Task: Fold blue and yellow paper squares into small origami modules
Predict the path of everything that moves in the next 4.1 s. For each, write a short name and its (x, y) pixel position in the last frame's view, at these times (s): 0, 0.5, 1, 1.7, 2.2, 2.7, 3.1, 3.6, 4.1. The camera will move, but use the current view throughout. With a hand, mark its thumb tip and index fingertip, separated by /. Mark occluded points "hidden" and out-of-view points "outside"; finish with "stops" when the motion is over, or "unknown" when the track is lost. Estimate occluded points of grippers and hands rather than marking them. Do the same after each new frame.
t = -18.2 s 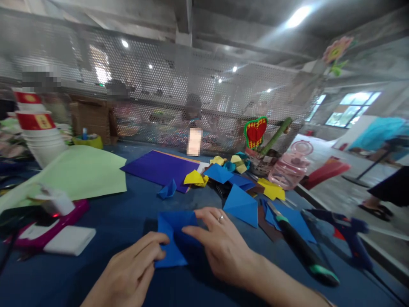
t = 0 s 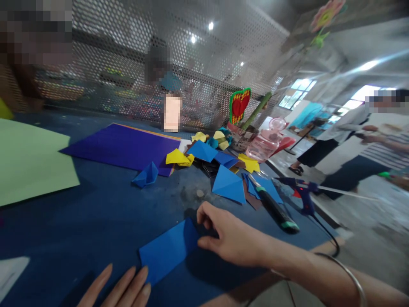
blue origami paper square: (169, 250) (166, 256) (167, 257) (182, 222) (173, 205) (173, 200) (172, 198) (172, 198) (172, 204)
right hand: (205, 243)/(202, 226) (171, 271)/(164, 234) (181, 256)/(175, 235) (202, 207)/(194, 220) (200, 196)/(195, 205) (203, 190)/(196, 196) (197, 200)/(185, 204) (195, 205)/(184, 204) (193, 214)/(183, 218)

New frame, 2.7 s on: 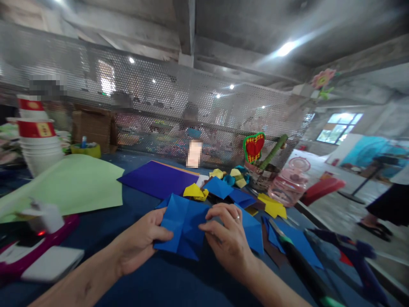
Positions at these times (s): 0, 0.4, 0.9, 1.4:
left hand: (181, 241)/(189, 223) (181, 236)/(189, 219) (184, 232)/(188, 219) (182, 240)/(189, 225)
right hand: (209, 224)/(201, 228) (203, 233)/(191, 234) (200, 237)/(190, 234) (198, 247)/(188, 249)

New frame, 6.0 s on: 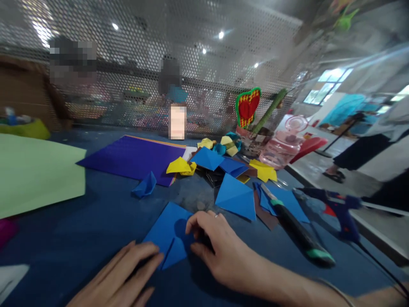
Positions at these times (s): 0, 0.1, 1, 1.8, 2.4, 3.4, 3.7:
blue origami paper square: (171, 235) (170, 234) (167, 252) (169, 248) (166, 253) (165, 252) (163, 255)
right hand: (200, 245)/(190, 235) (199, 245)/(190, 239) (198, 274)/(172, 290) (197, 288)/(174, 303) (196, 305)/outside (195, 287)/(169, 306) (178, 289)/(168, 254)

